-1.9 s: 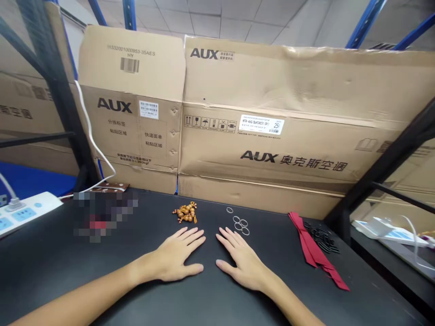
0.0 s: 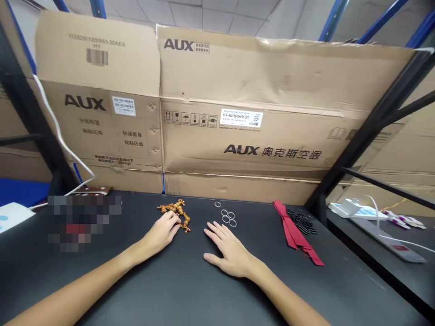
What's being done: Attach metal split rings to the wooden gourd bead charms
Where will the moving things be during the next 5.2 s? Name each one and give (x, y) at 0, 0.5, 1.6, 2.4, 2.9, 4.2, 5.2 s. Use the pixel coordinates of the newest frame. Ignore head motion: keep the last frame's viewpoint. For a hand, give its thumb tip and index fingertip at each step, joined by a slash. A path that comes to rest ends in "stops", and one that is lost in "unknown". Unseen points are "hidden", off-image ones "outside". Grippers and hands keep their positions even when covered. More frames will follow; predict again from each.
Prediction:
wooden gourd bead charm: hidden hidden (188, 226) (190, 222) (194, 223) (199, 226) (199, 231)
metal split ring: (232, 224) (233, 223) (226, 237) (220, 238) (215, 231) (209, 225) (206, 228)
left hand: (179, 224)/(181, 226) (181, 224)/(179, 229) (189, 235)/(190, 238) (190, 230)/(195, 231) (194, 229)/(197, 230) (200, 226)/(199, 229) (201, 229)/(201, 230)
right hand: (206, 257)/(204, 230) (235, 224)/(232, 225) (230, 231)/(230, 237) (225, 235)/(225, 239) (217, 229)/(218, 229) (211, 224)/(211, 224) (207, 226)/(208, 227)

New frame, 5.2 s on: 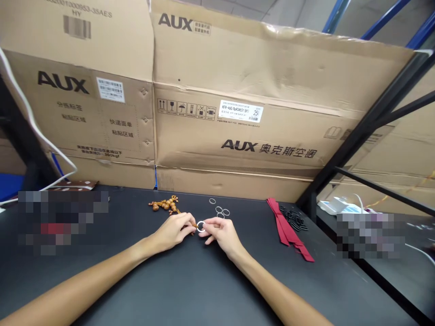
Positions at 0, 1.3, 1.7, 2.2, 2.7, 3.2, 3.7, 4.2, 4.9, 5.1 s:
metal split ring: (200, 226) (201, 227) (199, 229) (197, 230) (196, 234) (199, 234) (201, 228) (200, 231) (199, 228) (197, 235)
right hand: (202, 224)/(203, 225) (201, 225)/(202, 225) (200, 227)/(199, 227) (198, 230)/(196, 232) (194, 240)/(196, 236) (199, 230)/(201, 231) (203, 226)/(202, 223) (200, 228)/(205, 229) (200, 225)/(200, 235) (198, 230)/(200, 242)

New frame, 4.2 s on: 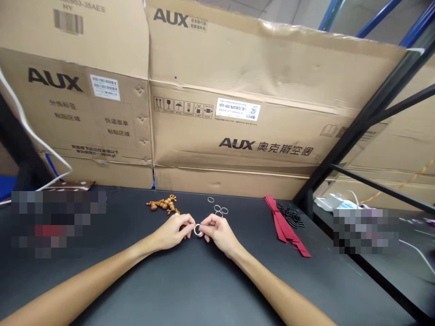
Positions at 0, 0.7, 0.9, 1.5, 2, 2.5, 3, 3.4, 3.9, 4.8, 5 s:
left hand: (195, 225)/(194, 231) (195, 224)/(192, 232) (195, 227)/(193, 234) (195, 230)/(194, 236) (194, 230)/(194, 235) (195, 235)/(196, 238) (194, 227)/(194, 233) stops
right hand: (199, 227)/(203, 228) (198, 224)/(198, 234) (196, 229)/(199, 240) (199, 228)/(200, 237) (194, 234)/(198, 242) (196, 230)/(200, 245) (198, 227)/(198, 236) (198, 227)/(199, 240) (198, 228)/(197, 236) (200, 224)/(202, 237) (196, 232)/(198, 238)

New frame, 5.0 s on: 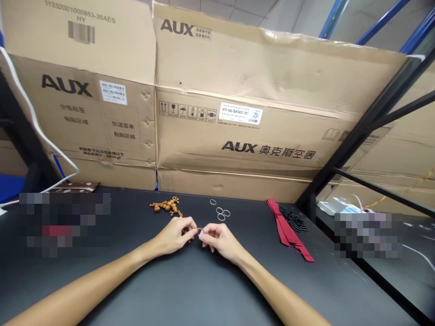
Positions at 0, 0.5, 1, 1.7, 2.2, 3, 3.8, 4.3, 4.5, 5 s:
right hand: (200, 234)/(201, 240) (201, 230)/(204, 242) (204, 225)/(203, 234) (201, 232)/(200, 231) (203, 228)/(204, 227) (202, 230)/(201, 235) (198, 240)/(197, 240) (200, 236)/(200, 239) (199, 236)/(202, 244) (196, 241)/(197, 241)

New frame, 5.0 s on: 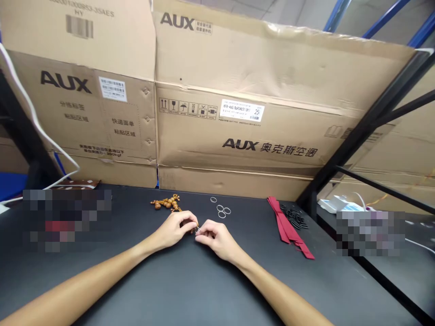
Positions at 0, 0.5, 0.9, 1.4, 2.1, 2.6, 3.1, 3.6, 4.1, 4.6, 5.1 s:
right hand: (196, 238)/(198, 238) (202, 227)/(199, 234) (204, 225)/(203, 226) (206, 224)/(206, 225) (204, 225)/(205, 225) (203, 225)/(204, 226) stops

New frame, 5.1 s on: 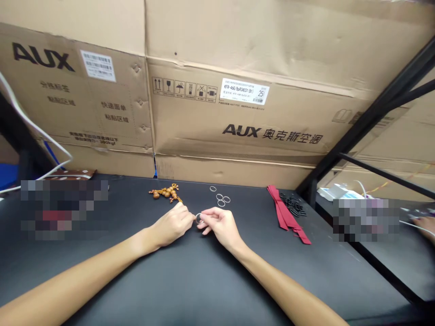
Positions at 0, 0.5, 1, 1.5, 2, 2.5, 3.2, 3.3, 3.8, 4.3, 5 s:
left hand: (193, 219)/(194, 224) (193, 219)/(194, 224) (194, 216)/(196, 218) (194, 216)/(195, 218) (193, 214)/(194, 217) (194, 214)/(195, 217) (194, 215)/(194, 218) (193, 215)/(195, 218) (192, 212)/(193, 215) (193, 215)/(194, 218) (195, 215)/(195, 219)
right hand: (200, 214)/(202, 217) (199, 215)/(201, 218) (199, 217)/(199, 218) (201, 212)/(202, 221) (197, 219)/(199, 225) (198, 217)/(202, 226) (195, 221)/(196, 226) (195, 221)/(198, 227) (196, 220)/(195, 224) (199, 213)/(202, 225) (198, 214)/(202, 223)

